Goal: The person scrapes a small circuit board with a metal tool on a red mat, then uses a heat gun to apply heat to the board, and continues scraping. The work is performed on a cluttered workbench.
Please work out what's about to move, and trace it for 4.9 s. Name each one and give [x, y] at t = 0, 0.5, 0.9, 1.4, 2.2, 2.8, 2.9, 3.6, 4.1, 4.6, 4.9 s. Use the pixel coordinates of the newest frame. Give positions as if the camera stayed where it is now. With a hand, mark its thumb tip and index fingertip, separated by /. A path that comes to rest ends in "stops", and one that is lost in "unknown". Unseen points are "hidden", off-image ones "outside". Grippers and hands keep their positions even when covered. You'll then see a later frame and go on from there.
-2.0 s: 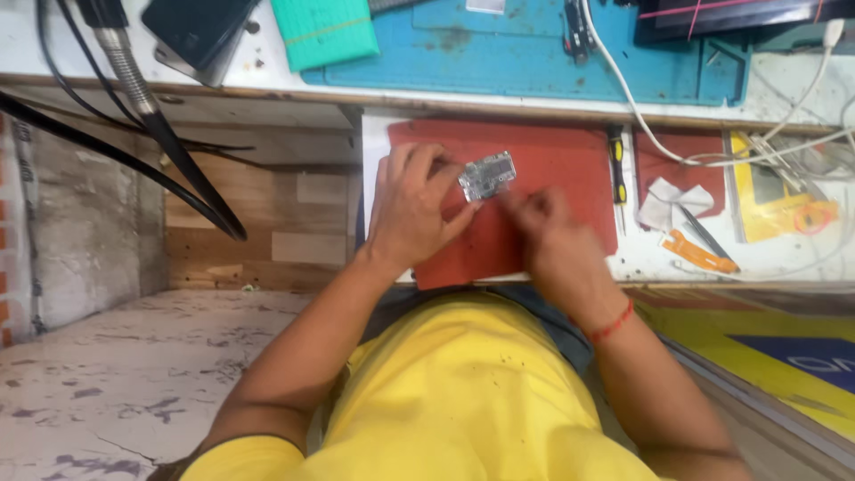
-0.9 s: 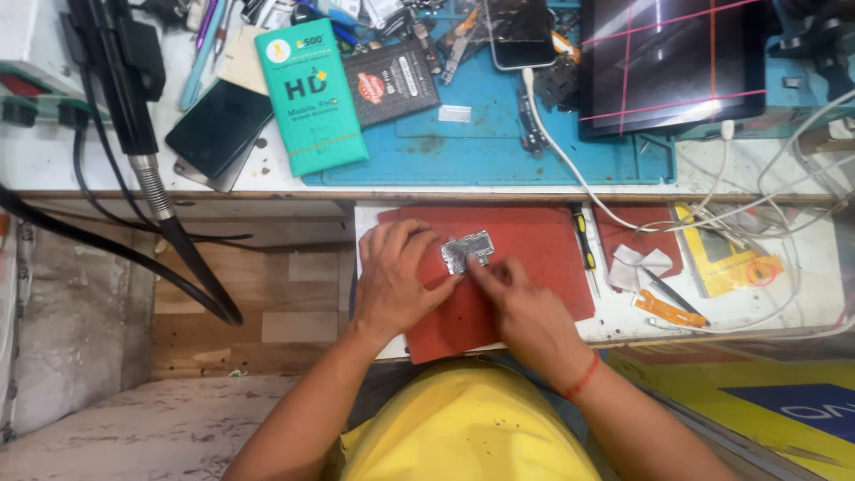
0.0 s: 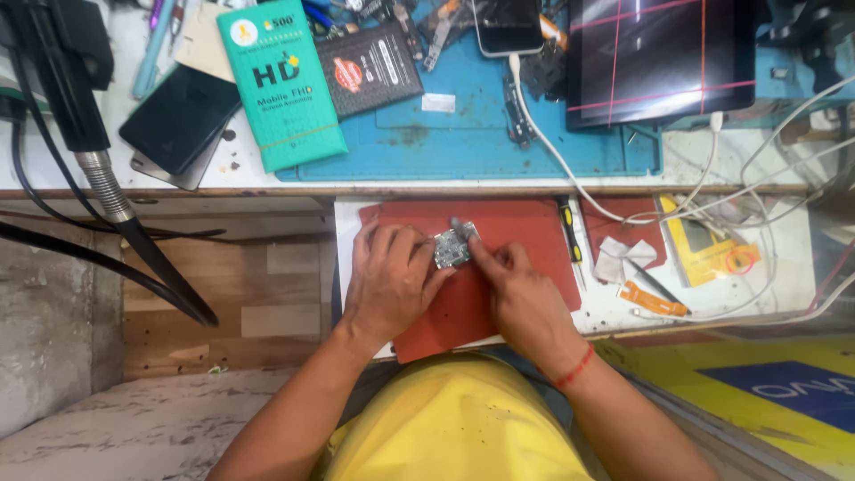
thin metal scraping tool: [464, 232] [465, 225] [471, 241] [475, 253] [473, 232] [478, 253] [476, 251] [481, 245] [468, 236] [483, 238] [476, 246]

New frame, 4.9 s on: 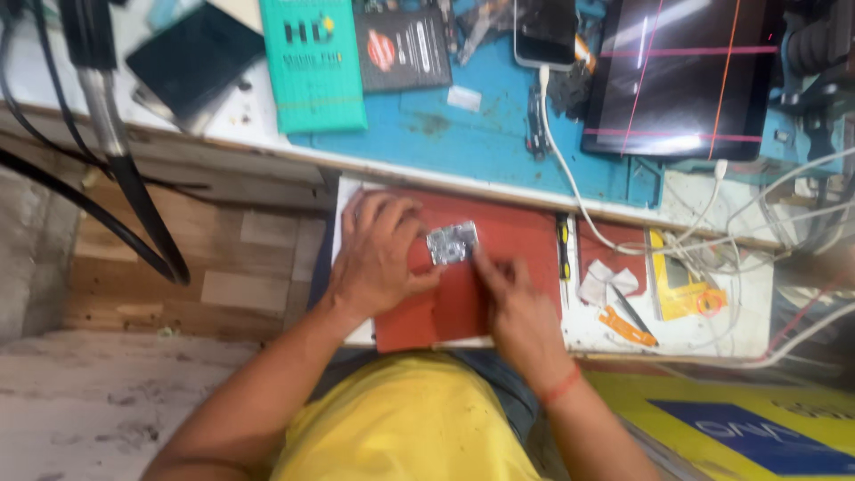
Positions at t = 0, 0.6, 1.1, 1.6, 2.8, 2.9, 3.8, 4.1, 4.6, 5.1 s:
thin metal scraping tool: [472, 249] [488, 237] [468, 230] [470, 230] [464, 245] [445, 257] [461, 254] [455, 268] [452, 264] [455, 260]
right hand: [503, 295]/[477, 248] [512, 286]/[495, 240] [495, 286]/[471, 241] [501, 282]/[478, 239] [498, 298]/[472, 250] [490, 306]/[454, 260] [499, 306]/[471, 261] [491, 304]/[461, 260] [497, 307]/[463, 262] [500, 308]/[465, 266]

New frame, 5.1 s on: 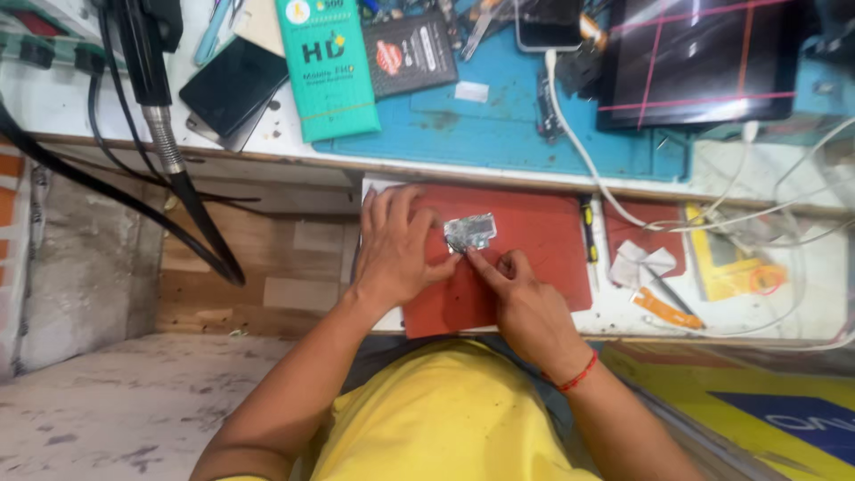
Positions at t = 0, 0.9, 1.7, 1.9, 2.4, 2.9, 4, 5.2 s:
thin metal scraping tool: [464, 246] [482, 219] [449, 241] [488, 235] [455, 240] [458, 240] [462, 243] [480, 240]
left hand: [450, 260]/[430, 223] [449, 261]/[435, 220] [448, 258]/[438, 202] [450, 255]/[439, 212] [450, 258]/[436, 215] [451, 257]/[441, 214] [452, 256]/[444, 223] [454, 256]/[442, 213]
right hand: [509, 292]/[473, 251] [516, 277]/[490, 228] [493, 286]/[461, 240] [519, 283]/[494, 237] [498, 284]/[465, 241] [503, 277]/[464, 236] [506, 283]/[471, 243] [509, 292]/[488, 239]

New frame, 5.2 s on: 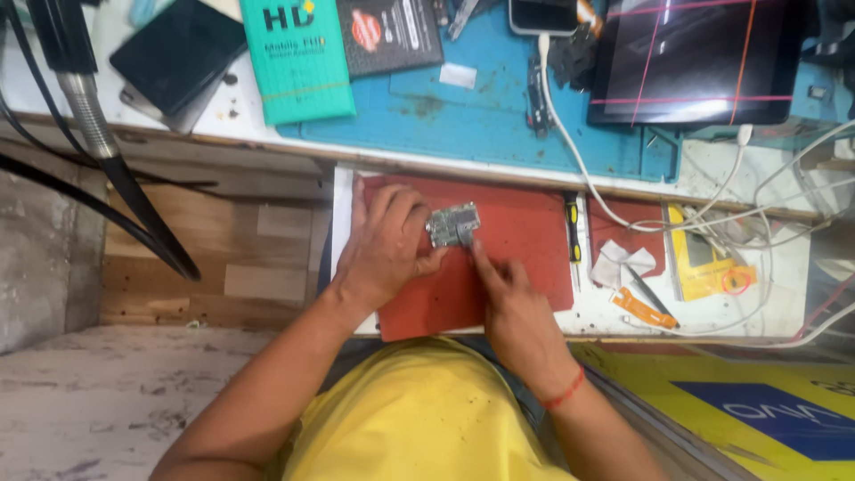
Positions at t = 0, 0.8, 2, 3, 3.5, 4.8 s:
right hand: [497, 291]/[477, 235] [502, 274]/[472, 230] [494, 277]/[464, 231] [500, 282]/[467, 239] [499, 282]/[464, 236] [501, 270]/[480, 226]

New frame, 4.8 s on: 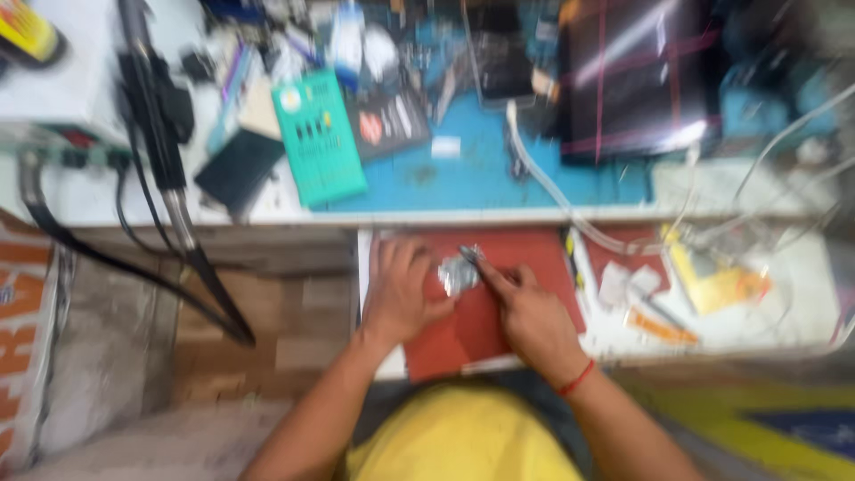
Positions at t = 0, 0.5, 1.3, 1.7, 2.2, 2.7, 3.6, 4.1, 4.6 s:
thin metal scraping tool: [473, 258] [472, 254] [480, 245] [473, 252] [467, 247] [477, 273] [473, 261] [483, 268] [463, 275]

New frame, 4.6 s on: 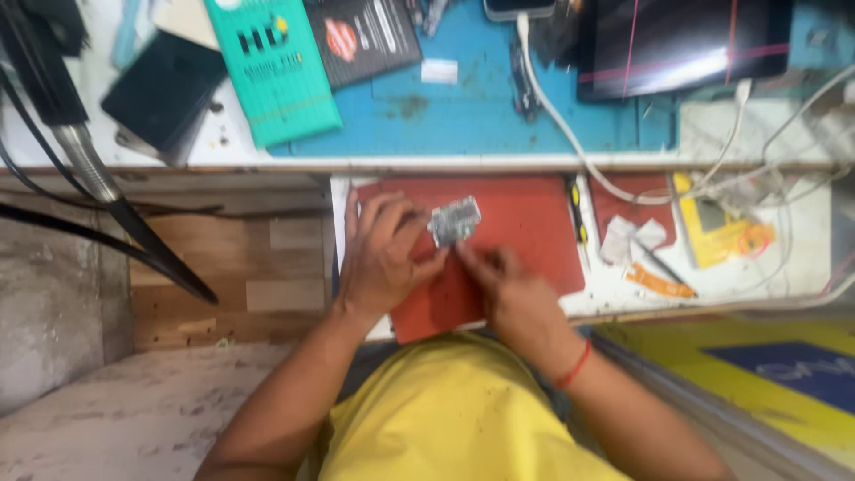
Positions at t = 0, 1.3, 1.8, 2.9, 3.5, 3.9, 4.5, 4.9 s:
thin metal scraping tool: [453, 237] [459, 236] [470, 223] [463, 229] [461, 232] [446, 236] [470, 200] [445, 237]

